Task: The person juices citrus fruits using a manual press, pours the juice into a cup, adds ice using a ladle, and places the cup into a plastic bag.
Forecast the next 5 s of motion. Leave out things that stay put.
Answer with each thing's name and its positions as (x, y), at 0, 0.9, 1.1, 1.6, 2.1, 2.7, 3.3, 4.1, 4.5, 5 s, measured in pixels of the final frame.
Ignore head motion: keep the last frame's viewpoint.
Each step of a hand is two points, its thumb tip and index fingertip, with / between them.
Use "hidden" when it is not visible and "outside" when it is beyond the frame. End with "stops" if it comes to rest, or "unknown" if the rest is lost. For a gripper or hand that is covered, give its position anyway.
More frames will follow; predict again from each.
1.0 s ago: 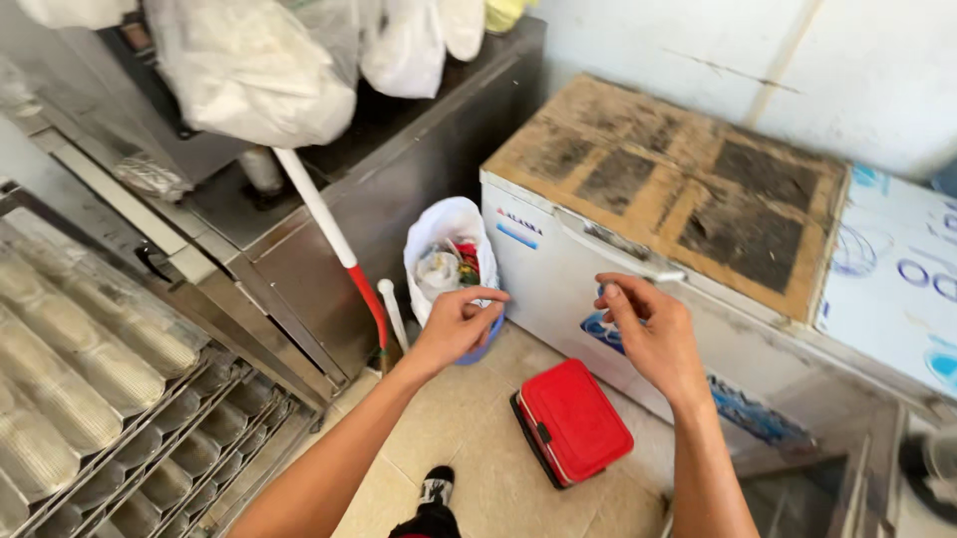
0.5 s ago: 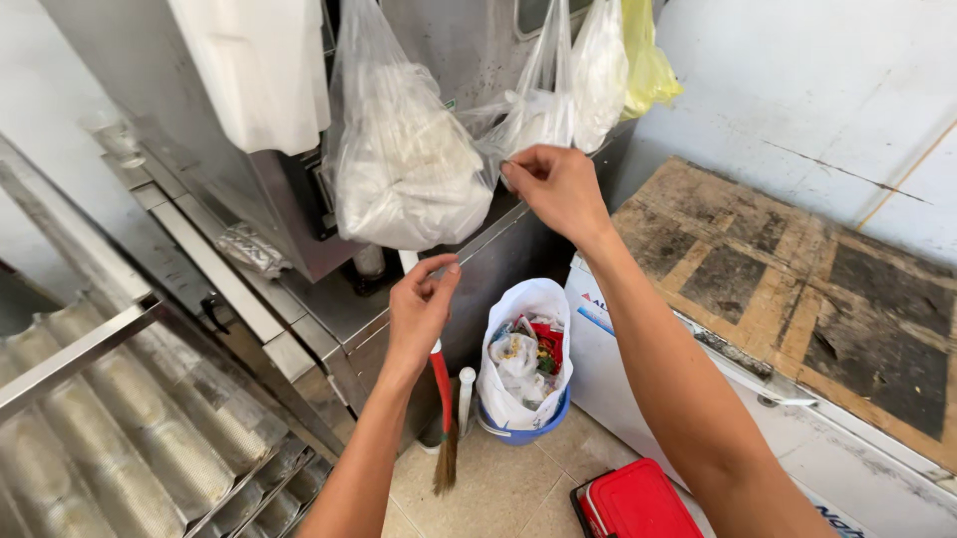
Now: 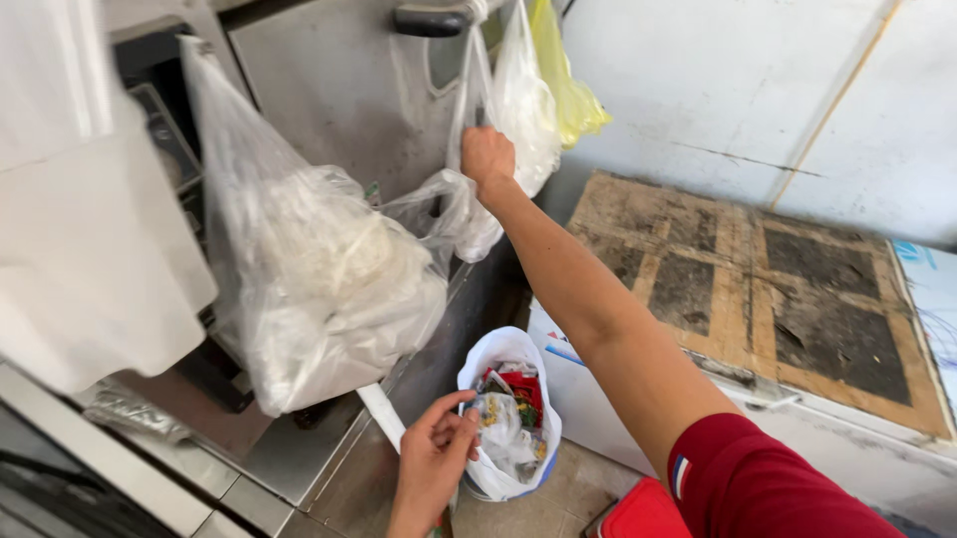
wrapped drinking straw: hidden hidden hidden hidden hidden hidden hidden hidden (318, 5) outside
left hand: (472, 417)/(472, 397) outside outside outside outside outside unknown
right hand: (476, 150)/(472, 150) outside outside unknown

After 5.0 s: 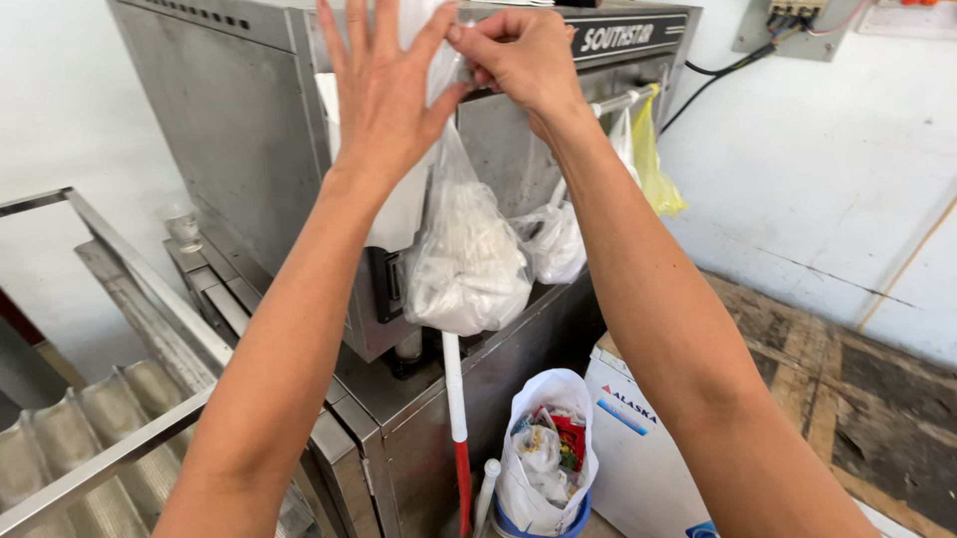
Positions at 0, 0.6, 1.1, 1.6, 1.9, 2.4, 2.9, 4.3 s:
wrapped drinking straw: (458, 63) (468, 84) (504, 64) outside hidden hidden hidden hidden
left hand: (456, 89)/(449, 7) (468, 97)/(457, 98) (455, 102)/(442, 90) unknown
right hand: (454, 28)/(468, 49) (482, 60)/(478, 68) (651, 11)/(645, 30) outside unknown

